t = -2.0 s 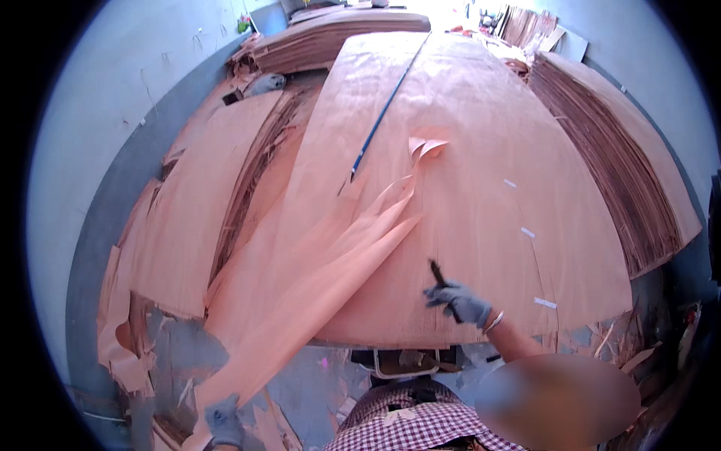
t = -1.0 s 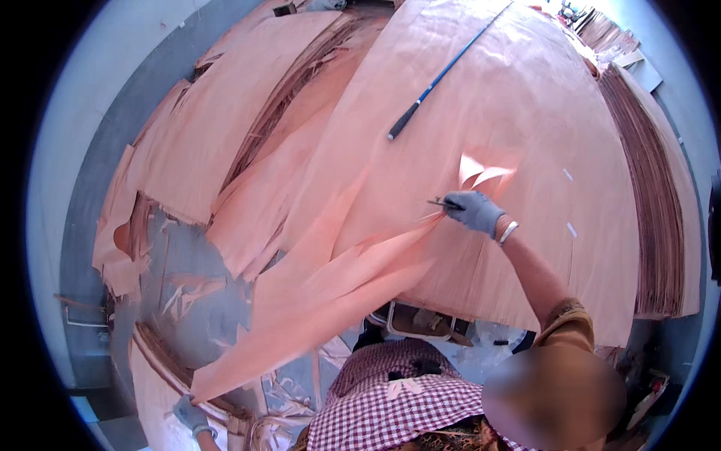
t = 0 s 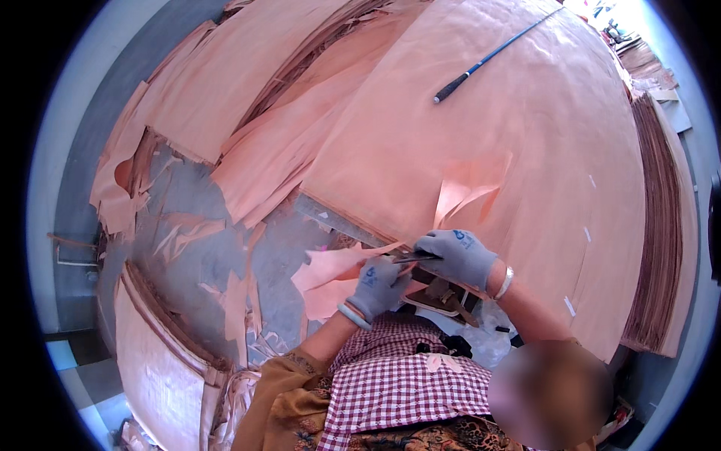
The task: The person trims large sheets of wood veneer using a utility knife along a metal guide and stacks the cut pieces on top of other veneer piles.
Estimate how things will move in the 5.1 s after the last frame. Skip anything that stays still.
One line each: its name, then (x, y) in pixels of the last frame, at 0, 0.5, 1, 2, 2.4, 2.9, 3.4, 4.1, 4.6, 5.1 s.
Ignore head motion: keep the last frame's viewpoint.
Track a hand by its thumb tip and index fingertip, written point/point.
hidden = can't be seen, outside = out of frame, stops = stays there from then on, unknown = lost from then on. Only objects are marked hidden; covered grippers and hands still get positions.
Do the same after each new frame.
black utility knife: (415, 257) (373, 228) (464, 277) (305, 314) (301, 303) (299, 300) (345, 280) (251, 319) (357, 185) (429, 100)
long blue rod with black handle: (492, 55) (492, 55) (492, 55) (492, 55) (492, 55) (492, 55) (492, 55) (492, 55) (492, 55) (506, 44)
torn, jagged veneer sheet: (366, 262) (357, 254) (361, 271) (280, 299) (264, 277) (260, 263) (235, 238) (201, 216) (215, 138) (223, 157)
left hand: (411, 277)/(410, 261) (359, 255)/(356, 251) (341, 248)/(338, 240) (257, 301)/(252, 280) (314, 339)/(281, 323) (304, 309)/(297, 316) (230, 343)/(227, 334) (205, 332)/(172, 297) (201, 297)/(207, 289) (192, 286)/(198, 285)
right hand: (424, 259)/(423, 252) (377, 226)/(385, 219) (459, 286)/(465, 278) (310, 320)/(294, 316) (307, 306)/(290, 294) (310, 301)/(286, 289) (347, 295)/(340, 295) (257, 340)/(253, 349) (360, 198)/(344, 195) (430, 103)/(432, 103)

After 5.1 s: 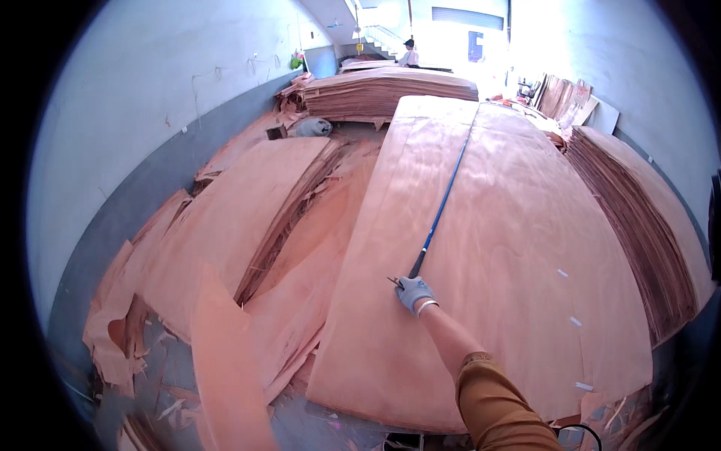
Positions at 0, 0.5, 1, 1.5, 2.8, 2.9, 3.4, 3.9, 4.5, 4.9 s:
black utility knife: (398, 283) (495, 373) (495, 412) (456, 422) (412, 391) (412, 391) (428, 388) (589, 362) (556, 421) (515, 428)
long blue rod with black handle: (448, 192) (488, 234) (499, 302) (475, 320) (457, 285) (456, 287) (464, 287) (548, 257) (545, 309) (525, 299)
torn, jagged veneer sheet: (229, 366) (219, 349) (241, 415) (229, 408) (202, 396) (201, 394) (201, 391) (320, 334) (396, 339) (393, 304)
large veneer sheet with white tape patches: (479, 248) (479, 248) (479, 248) (479, 248) (479, 248) (469, 308) (477, 307) (545, 261) (566, 300) (566, 314)
left hand: outside (226, 432)/(231, 437) (228, 434)/(230, 425) (218, 433)/(223, 424) (195, 419)/(201, 413) (193, 417)/(200, 410) (190, 413)/(193, 406) (310, 287)/(310, 280) (358, 361)/(341, 332) (450, 365)/(457, 367)
right hand: (399, 287)/(401, 284) (476, 364)/(472, 351) (483, 412)/(471, 409) (441, 426)/(432, 414) (406, 408)/(417, 393) (406, 407)/(415, 394) (420, 400)/(423, 395) (563, 382)/(562, 378) (535, 433)/(533, 426) (502, 437)/(501, 427)

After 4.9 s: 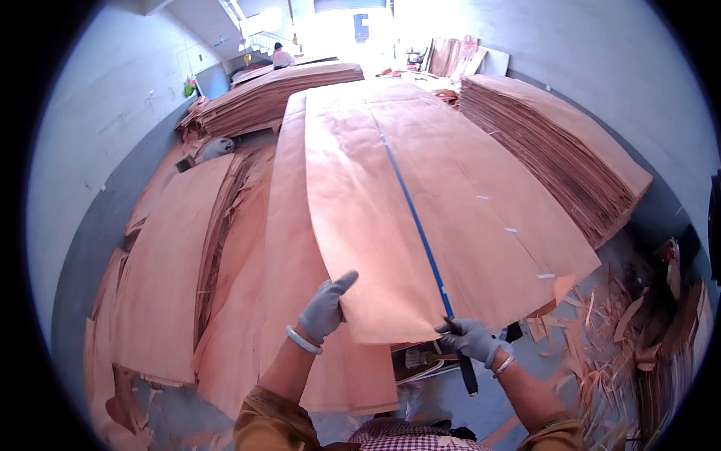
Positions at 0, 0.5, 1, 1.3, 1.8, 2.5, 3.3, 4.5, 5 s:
black utility knife: (453, 327) (528, 389) (506, 422) (518, 416) (535, 408) (592, 328) (654, 240) (662, 182) (655, 179)
long blue rod with black handle: (417, 221) (464, 241) (373, 269) (313, 313) (431, 275) (584, 333) (652, 246) (664, 190) (656, 186)
large veneer sheet with white tape patches: (434, 209) (479, 217) (479, 217) (470, 224) (518, 214) (538, 203) (612, 169) (638, 155) (625, 149)
left hand: (347, 274)/(360, 279) (432, 277)/(428, 280) (408, 285)/(395, 280) (406, 297)/(387, 291) (460, 234)/(457, 227) (507, 305)/(506, 302) (593, 224)/(593, 224) (630, 171)/(630, 172) (632, 170)/(628, 170)
right hand: (444, 338)/(439, 330) (517, 387)/(518, 393) (492, 426)/(496, 431) (474, 443)/(474, 442) (525, 412)/(527, 416) (583, 334)/(577, 338) (654, 242)/(648, 247) (662, 183)/(661, 185) (654, 180)/(654, 183)

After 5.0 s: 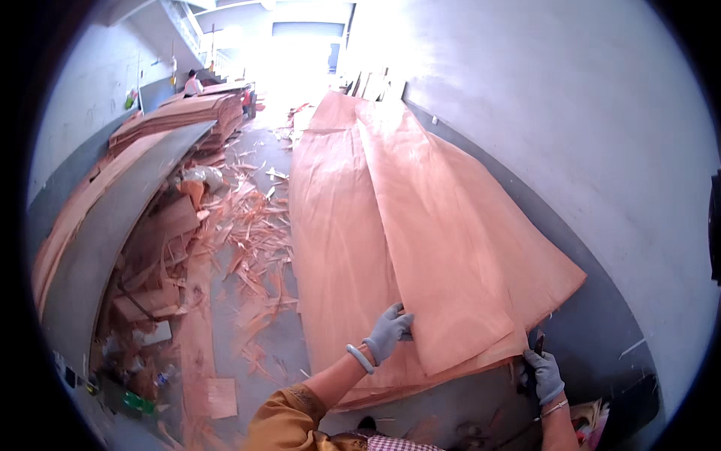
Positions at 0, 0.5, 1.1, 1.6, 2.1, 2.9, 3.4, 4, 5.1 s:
black utility knife: (539, 346) (540, 291) (533, 303) (554, 292) (557, 303) (553, 297) (552, 296) (550, 301) (545, 313)
long blue rod with black handle: (530, 372) (541, 315) (534, 325) (547, 300) hidden hidden (556, 322) (552, 323) (538, 311)
large veneer sheet with white tape patches: (422, 237) (406, 247) (432, 235) (427, 232) (429, 249) (424, 270) (426, 264) (444, 276) (443, 233)
left hand: (414, 312)/(414, 305) (310, 318)/(310, 316) (299, 337)/(302, 335) (324, 336)/(309, 333) (371, 389)/(359, 387) (356, 392)/(363, 398) (350, 389)/(360, 395) (321, 395)/(325, 399) (435, 376)/(441, 353)
right hand: (529, 350)/(524, 359) (533, 294)/(533, 304) (528, 303)/(527, 313) (551, 293)/(546, 303) (552, 303)/(553, 308) (549, 301)/(549, 305) (548, 301)/(549, 303) (544, 303)/(544, 305) (537, 320)/(539, 323)

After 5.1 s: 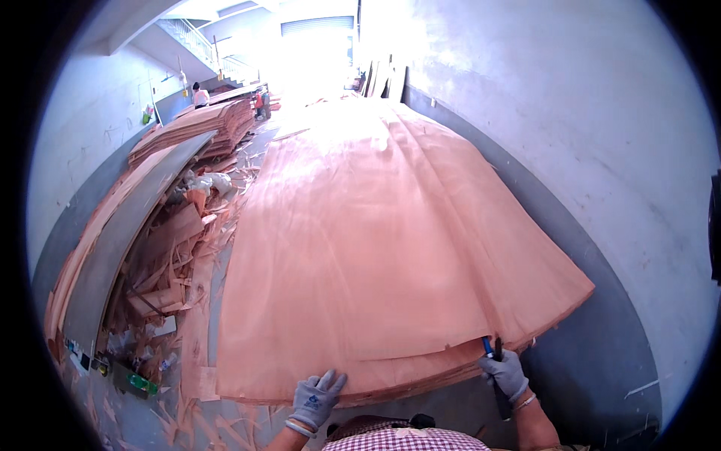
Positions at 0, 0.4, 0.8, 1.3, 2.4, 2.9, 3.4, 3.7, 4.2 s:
black utility knife: (498, 351) (554, 335) (555, 361) (515, 315) (389, 353) (212, 365) (156, 366) (148, 364) (96, 374)
long blue rod with black handle: (488, 347) (548, 332) (521, 261) (462, 223) (344, 258) (216, 332) (167, 334) (159, 355) (100, 351)
large veneer sheet with white tape patches: (372, 237) (381, 238) (234, 178) stops
left hand: (336, 399)/(344, 377) (337, 398)/(344, 377) (329, 399)/(328, 380) (254, 388)/(249, 384) (289, 405)/(302, 411) unknown
right hand: (483, 359)/(486, 363) (545, 344)/(547, 346) (548, 360)/(550, 363) (502, 323)/(506, 325) (375, 361)/(374, 366) (203, 364)/(201, 362) (149, 369)/(149, 367) (144, 367)/(143, 369) (97, 378)/(96, 379)

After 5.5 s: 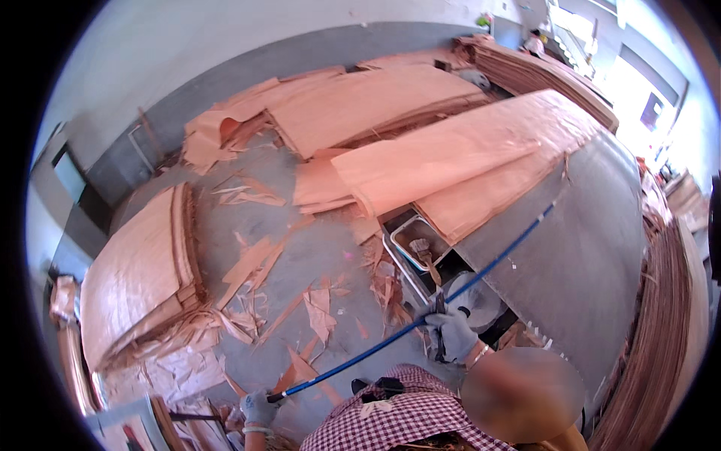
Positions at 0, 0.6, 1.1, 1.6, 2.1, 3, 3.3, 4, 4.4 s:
black utility knife: (439, 319) (391, 220) (482, 202) (463, 244) (430, 147) (411, 177) (407, 123) (590, 132) (594, 326)
long blue rod with black handle: (460, 291) (438, 158) (445, 153) (451, 156) (458, 143) (381, 196) (378, 141) (603, 151) (577, 355)
torn, jagged veneer sheet: (445, 156) (445, 156) (445, 156) (445, 156) (445, 156) (445, 116) (418, 105) (473, 143) (512, 168)
left hand: (283, 400)/(274, 397) (286, 262)/(278, 264) (344, 208)/(336, 210) (364, 199)/(357, 202) (365, 202)/(361, 208) (391, 188)/(397, 200) (360, 160)/(370, 172) (343, 160)/(353, 168) (396, 172)/(405, 173)
right hand: (429, 319)/(424, 315) (386, 222)/(381, 216) (474, 196)/(474, 194) (450, 240)/(453, 248) (418, 141)/(434, 142) (402, 170)/(403, 176) (399, 119)/(396, 125) (600, 130)/(585, 131) (583, 325)/(582, 326)

